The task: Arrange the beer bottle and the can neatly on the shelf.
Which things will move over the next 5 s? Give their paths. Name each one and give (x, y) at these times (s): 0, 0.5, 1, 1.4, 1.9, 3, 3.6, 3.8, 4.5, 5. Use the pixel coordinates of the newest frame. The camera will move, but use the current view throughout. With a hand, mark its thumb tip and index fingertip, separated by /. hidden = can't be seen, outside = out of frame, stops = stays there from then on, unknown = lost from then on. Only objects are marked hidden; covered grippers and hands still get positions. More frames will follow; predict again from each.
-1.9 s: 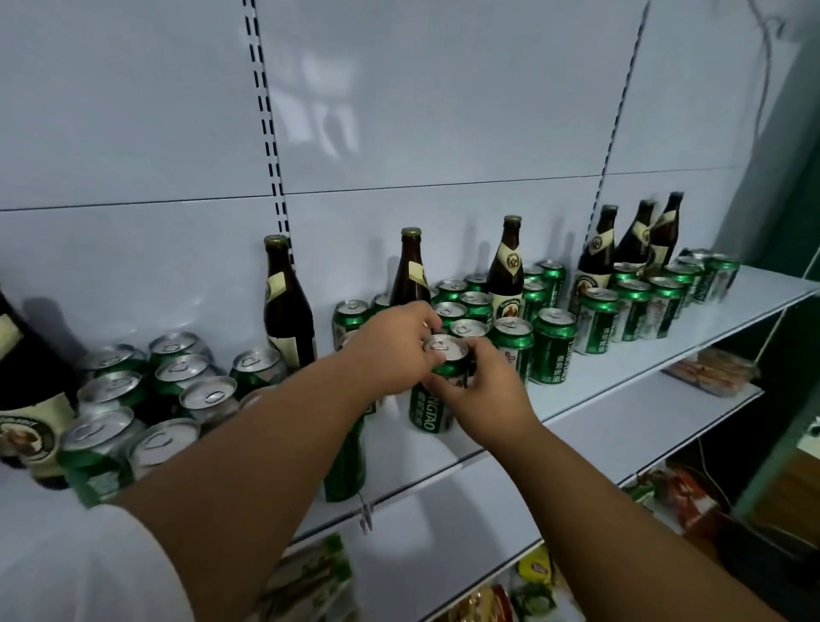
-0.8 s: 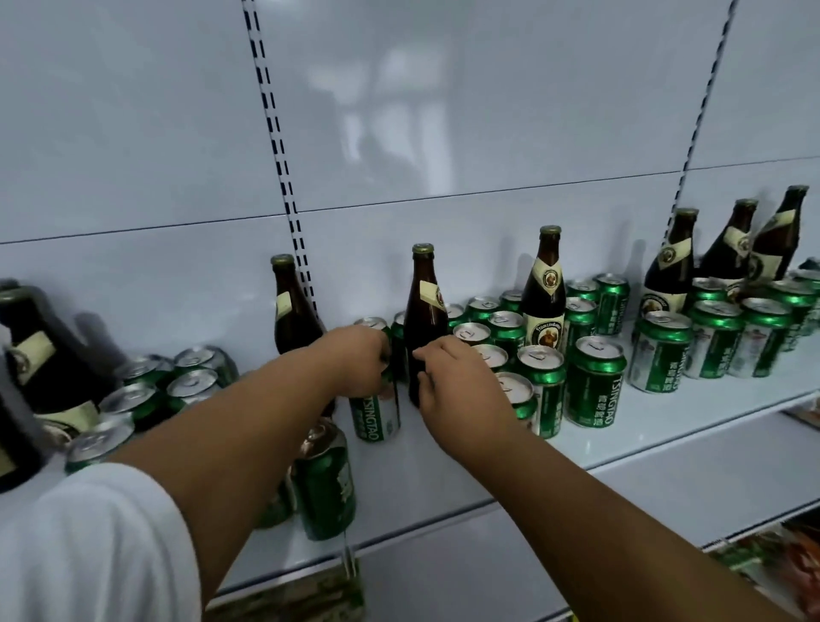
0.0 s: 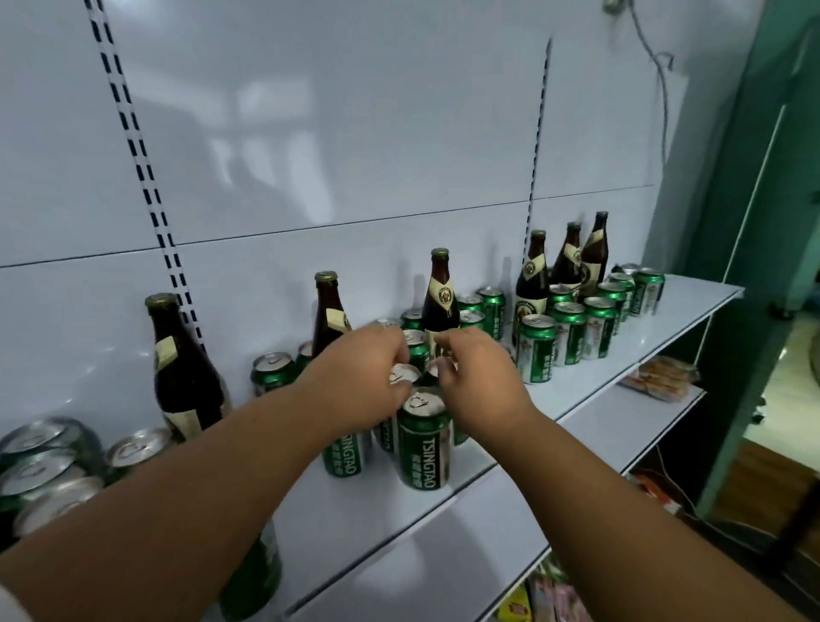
green Sprite can: (621, 295) (621, 295) (621, 295) (621, 295) (634, 296) (699, 599) outside outside outside outside
left hand: (411, 376)/(406, 356) (596, 362)/(598, 349) (654, 346)/(651, 336) (667, 321)/(661, 311) (664, 316)/(645, 302) outside outside outside outside outside/(133, 612)
right hand: (442, 354)/(433, 332) (626, 348)/(617, 329) (661, 321)/(655, 305) (657, 288)/(651, 276) (644, 288)/(648, 284) (729, 508)/(654, 519) outside outside outside (222, 499)/(237, 446)

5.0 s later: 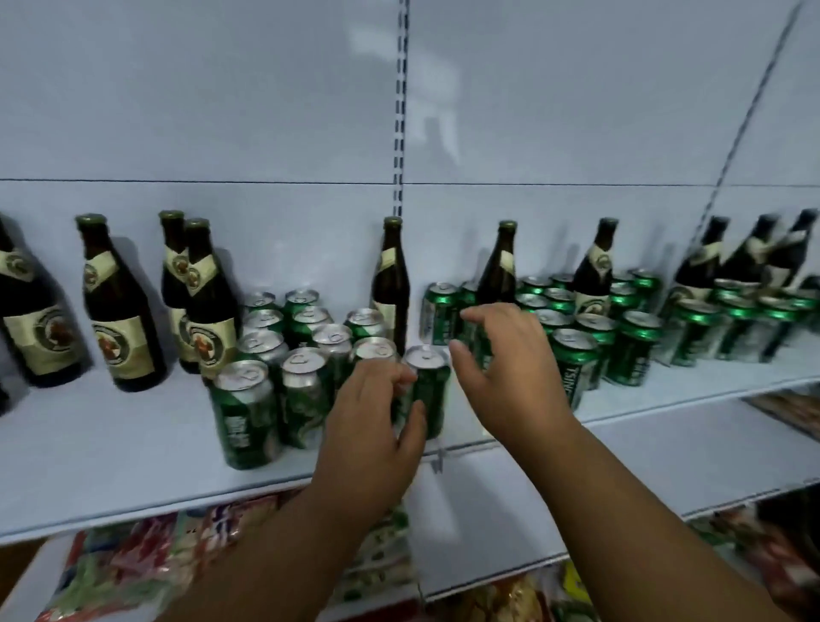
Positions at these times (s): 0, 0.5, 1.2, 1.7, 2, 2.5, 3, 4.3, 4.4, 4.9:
brown beer bottle with cream label: (788, 254) (788, 254) (788, 254) (788, 254) (792, 261) outside outside (71, 402) (26, 391) (12, 349)
left hand: (414, 402)/(410, 380) (809, 425)/(819, 399) outside outside outside outside outside (184, 451)/(61, 428) (133, 440)/(16, 415) (70, 401)/(26, 369)
right hand: (453, 342)/(462, 315) outside outside outside (806, 237)/(804, 232) outside outside outside outside outside

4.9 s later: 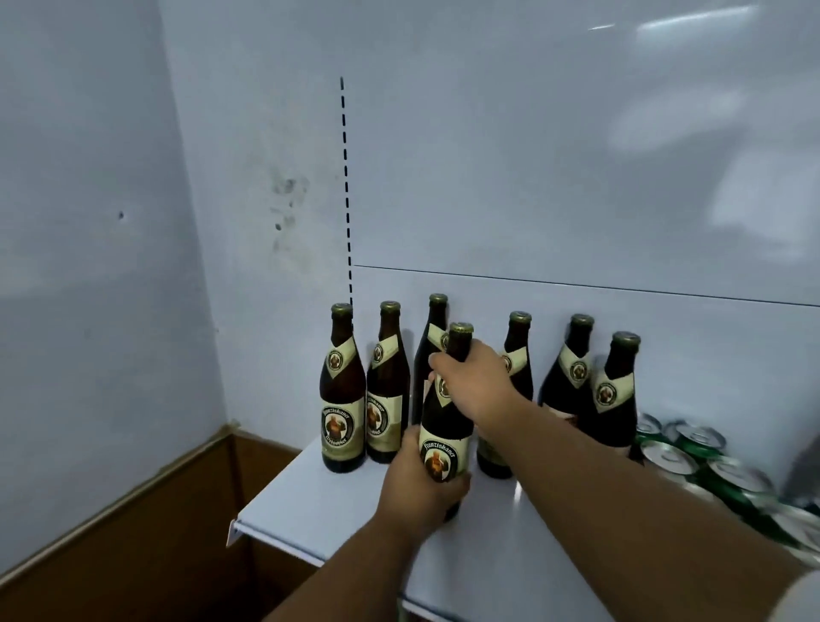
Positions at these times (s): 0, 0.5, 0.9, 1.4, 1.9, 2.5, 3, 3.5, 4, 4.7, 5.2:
brown beer bottle with cream label: (447, 423) (441, 396) (440, 405) stops
left hand: (466, 482)/(439, 436) (453, 445)/(418, 412) (586, 468)/(589, 448) unknown
right hand: (433, 355)/(433, 365) (429, 349)/(464, 346) (623, 416)/(643, 380) unknown

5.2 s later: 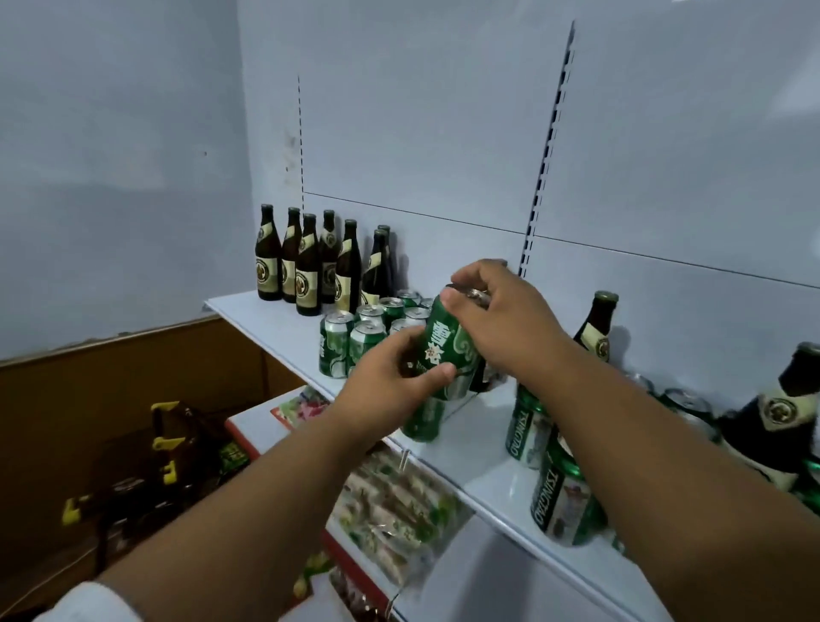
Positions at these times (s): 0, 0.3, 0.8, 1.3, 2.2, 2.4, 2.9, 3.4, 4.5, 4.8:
green Sprite can: (451, 344) (449, 298) (459, 338) (451, 357) stops
brown beer bottle with cream label: (481, 329) (481, 329) (481, 329) (481, 329) (473, 236) (403, 243) (287, 256) (321, 287) (330, 280) (330, 280)
left hand: (451, 369)/(447, 341) (455, 315)/(443, 285) (448, 346)/(451, 322) (440, 322)/(454, 317) (482, 278)/(476, 247) (399, 282)/(417, 267) (297, 285)/(297, 258) (320, 310)/(329, 285) (320, 278)/(315, 265) (384, 287)/(382, 268)
right hand: (442, 286)/(448, 277) (434, 256)/(458, 240) (446, 310)/(467, 302) (438, 327)/(466, 324) (461, 160)/(472, 164) (396, 166)/(404, 163) (269, 196)/(275, 203) (321, 239)/(319, 244) (328, 233)/(338, 223) (406, 260)/(416, 249)

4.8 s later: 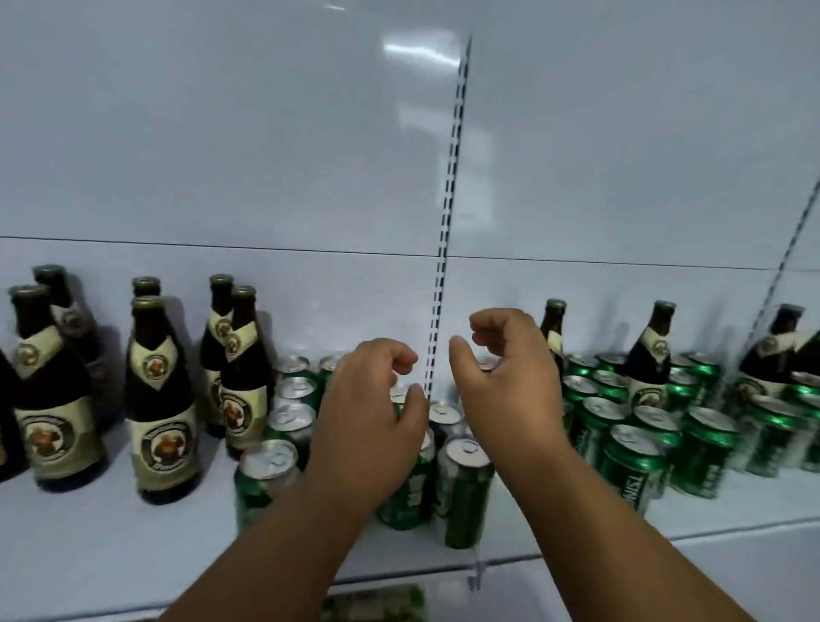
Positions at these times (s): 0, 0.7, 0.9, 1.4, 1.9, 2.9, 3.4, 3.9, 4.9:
brown beer bottle with cream label: (551, 340) (541, 364) (560, 320) (543, 305) (158, 406) outside outside stops
left hand: (418, 383)/(419, 357) (569, 399)/(564, 378) (567, 375)/(528, 338) (563, 368)/(524, 334) (207, 481)/(143, 434) (16, 478)/outside (144, 395)/(135, 378) (633, 399)/(632, 373) (673, 373)/(642, 335)
right hand: (455, 335)/(468, 317) (542, 328)/(546, 331) (580, 267)/(582, 274) (571, 235)/(566, 234) (104, 269)/(116, 299) outside (186, 329)/(193, 294) (690, 376)/(695, 348) (675, 320)/(679, 317)

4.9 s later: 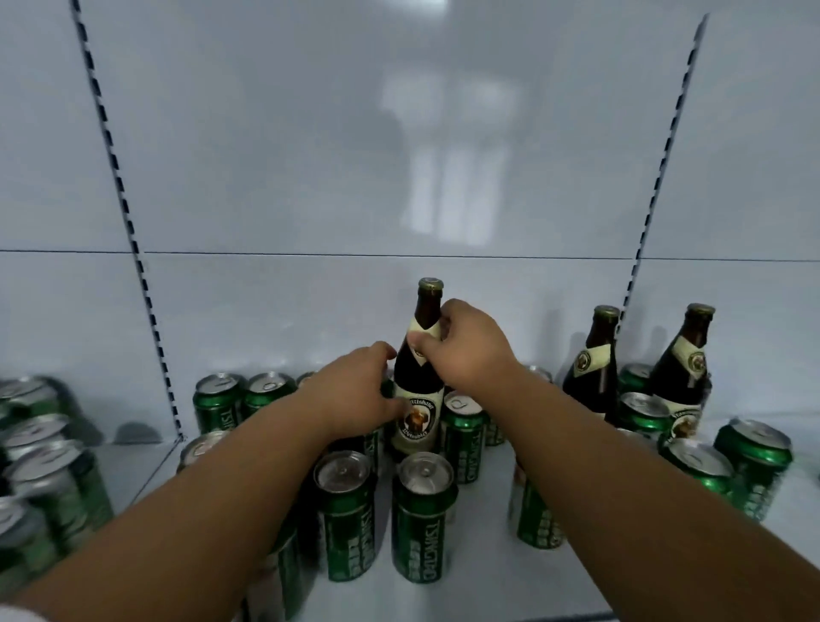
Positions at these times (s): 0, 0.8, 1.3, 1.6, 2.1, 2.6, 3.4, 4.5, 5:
brown beer bottle with cream label: (419, 372) outside hidden outside outside outside hidden hidden hidden
left hand: (412, 400)/(397, 348) outside outside outside outside outside outside (610, 416)/(600, 409) (632, 330)/(620, 335)
right hand: (413, 330)/(431, 325) outside unknown

